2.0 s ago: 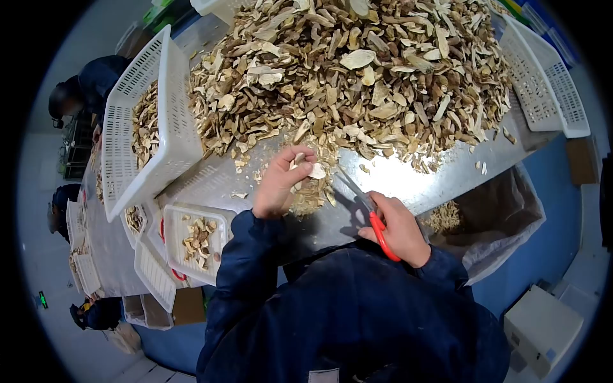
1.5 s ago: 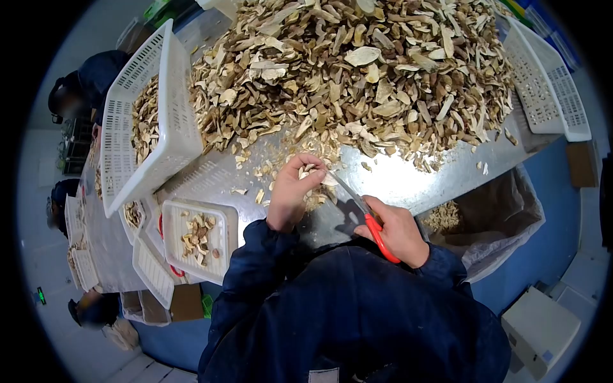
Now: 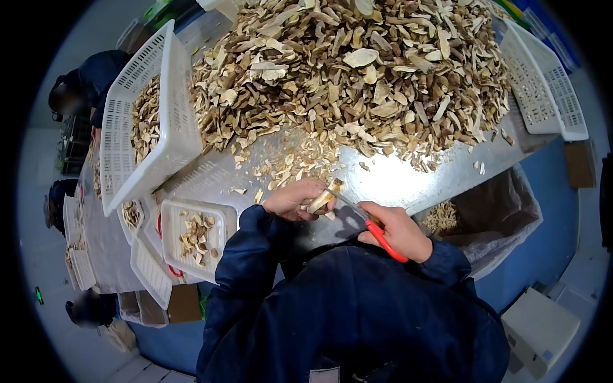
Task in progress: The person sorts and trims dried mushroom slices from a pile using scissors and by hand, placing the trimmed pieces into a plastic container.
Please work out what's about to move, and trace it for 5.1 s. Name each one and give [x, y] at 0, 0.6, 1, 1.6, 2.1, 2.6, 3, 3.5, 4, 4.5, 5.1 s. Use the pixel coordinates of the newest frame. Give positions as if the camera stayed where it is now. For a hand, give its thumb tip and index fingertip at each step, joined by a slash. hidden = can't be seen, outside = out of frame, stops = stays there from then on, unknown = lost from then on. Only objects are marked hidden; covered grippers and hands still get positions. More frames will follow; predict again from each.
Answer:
red-handled scissors: [370, 221] [370, 213] [368, 214] [368, 220] [401, 189] [402, 193] [400, 193] [397, 192] [397, 193] [396, 193] [391, 198]
pale dried mushroom slice: [323, 198] [319, 191] [321, 186] [322, 192] hidden hidden hidden hidden hidden hidden hidden
left hand: [321, 189]/[329, 207] [317, 190]/[326, 179] [318, 189]/[314, 179] [320, 192]/[314, 185] [183, 224]/[173, 216] [324, 215]/[326, 210] [310, 120]/[309, 123] [281, 128]/[286, 131] [304, 140]/[303, 134] [320, 148]/[317, 147] [321, 166]/[320, 157]
right hand: [358, 242]/[359, 208] [359, 233]/[368, 195] [356, 237]/[366, 196] [355, 237]/[361, 206] [385, 197]/[396, 177] [387, 202]/[397, 181] [385, 202]/[397, 182] [382, 203]/[395, 181] [383, 204]/[397, 182] [383, 203]/[396, 182] [376, 213]/[386, 187]

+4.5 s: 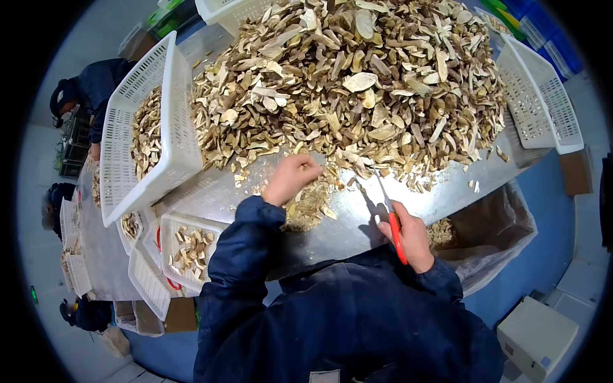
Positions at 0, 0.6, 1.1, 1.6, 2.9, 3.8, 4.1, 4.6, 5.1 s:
red-handled scissors: [392, 215] [387, 220] [373, 226] [384, 227] [389, 223] [385, 221] [384, 220] [381, 218] [371, 222]
left hand: [319, 171]/[316, 169] [319, 190]/[318, 181] [308, 188]/[304, 180] [326, 169]/[323, 166] [298, 161]/[293, 159] [309, 168]/[305, 163] [298, 163]/[298, 161] [306, 146]/[307, 137] [312, 185]/[309, 190]
right hand: [378, 225]/[391, 204] [372, 235]/[381, 209] [360, 243]/[367, 217] [370, 240]/[378, 217] [376, 236]/[384, 215] [373, 233]/[381, 213] [372, 232]/[381, 213] [371, 230]/[379, 212] [358, 240]/[369, 207]

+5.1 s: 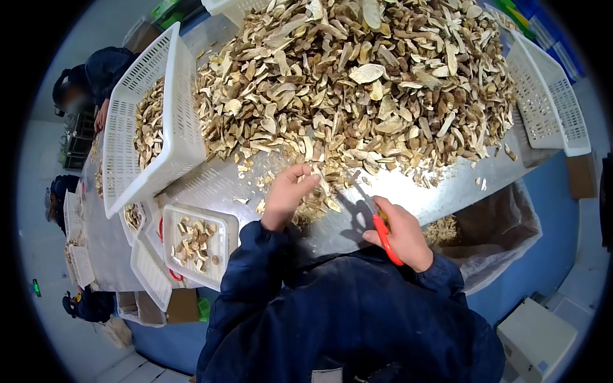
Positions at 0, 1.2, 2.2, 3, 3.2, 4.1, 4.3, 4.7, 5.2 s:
red-handled scissors: [376, 216] [349, 229] [355, 244] [366, 240] [368, 241] [372, 214] [383, 210] [383, 210] [392, 209]
small oval dried mushroom slice: hidden [300, 199] [297, 216] [316, 226] [318, 228] hidden hidden hidden hidden
left hand: [316, 176]/[313, 182] [301, 207]/[301, 202] [296, 225]/[303, 216] [311, 235]/[312, 224] [314, 239]/[313, 225] [197, 248]/[186, 240] [223, 218]/[220, 206] [313, 151]/[303, 135] [299, 156]/[292, 153]
right hand: [362, 235]/[375, 201] [338, 244]/[341, 214] [349, 261]/[350, 230] [361, 261]/[358, 224] [364, 261]/[361, 225] [362, 232]/[366, 200] [372, 225]/[381, 196] [373, 220]/[388, 198] [381, 221]/[397, 197]

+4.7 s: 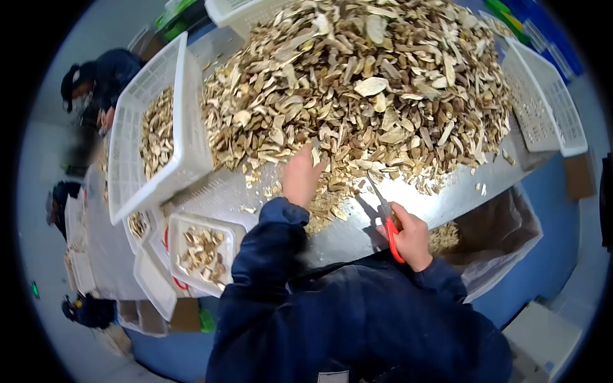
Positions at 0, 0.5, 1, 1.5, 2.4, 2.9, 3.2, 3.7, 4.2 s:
handful of small mushroom bits: hidden [291, 167] [314, 163] [292, 181] [291, 190] [319, 189] [315, 204] [267, 206] [278, 204]
left hand: [319, 162]/[310, 146] [306, 167]/[299, 164] [325, 160]/[318, 155] [297, 166]/[301, 163] [296, 171]/[297, 175] [333, 187]/[332, 187] [322, 188]/[322, 189] [275, 189]/[279, 185] [285, 196]/[287, 190]

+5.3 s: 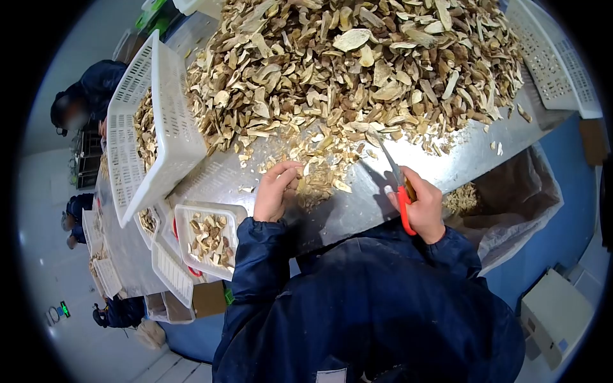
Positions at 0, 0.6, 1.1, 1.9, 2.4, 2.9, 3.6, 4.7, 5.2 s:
red-handled scissors: [400, 186] [401, 185] [402, 185] [403, 186] [400, 185] [400, 187] [399, 195] [415, 184] [422, 184]
handful of small mushroom bits: [290, 187] [292, 158] [308, 158] [310, 139] [307, 147] [291, 177] hidden hidden hidden
handful of pale mushroom slices: hidden hidden hidden hidden hidden hidden hidden [339, 136] [338, 158]
left hand: [293, 169]/[299, 167] [303, 153]/[302, 147] [323, 159]/[327, 153] [326, 138]/[324, 134] [322, 148]/[322, 137] [289, 157]/[294, 163] [276, 218]/[273, 209] [344, 146]/[347, 139] [344, 148]/[354, 142]
right hand: [389, 193]/[401, 167] [390, 194]/[402, 169] [390, 193]/[402, 168] [392, 193]/[404, 168] [389, 193]/[401, 169] [389, 194]/[400, 169] [390, 206]/[399, 186] [403, 195]/[416, 179] [404, 196]/[417, 174]

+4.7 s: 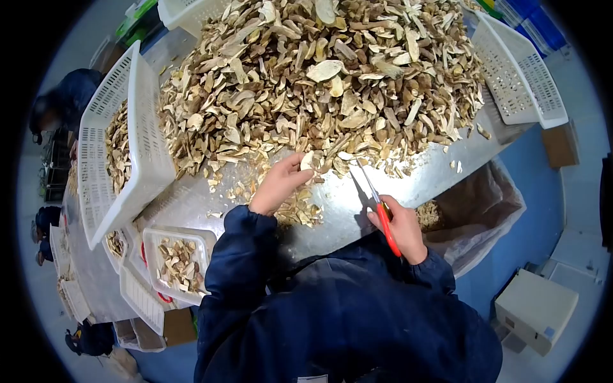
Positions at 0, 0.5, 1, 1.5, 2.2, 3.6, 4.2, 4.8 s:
red-handled scissors: [379, 205] [386, 205] [389, 207] [391, 208] [383, 209] [392, 203] [395, 205] [395, 207]
handful of pale mushroom slices: [307, 163] [308, 184] hidden hidden [296, 192] [300, 203] hidden hidden
left hand: [313, 172]/[315, 165] [313, 175]/[323, 169] [328, 190]/[324, 185] [326, 170]/[320, 171] [291, 163]/[317, 155] [304, 178]/[314, 178] [347, 172]/[347, 169] [331, 176]/[329, 174]
right hand: [369, 216]/[380, 200] [370, 217]/[381, 196] [376, 218]/[387, 199] [377, 218]/[388, 199] [370, 220]/[383, 198] [381, 212]/[393, 203] [385, 217]/[395, 203] [383, 217]/[394, 202]

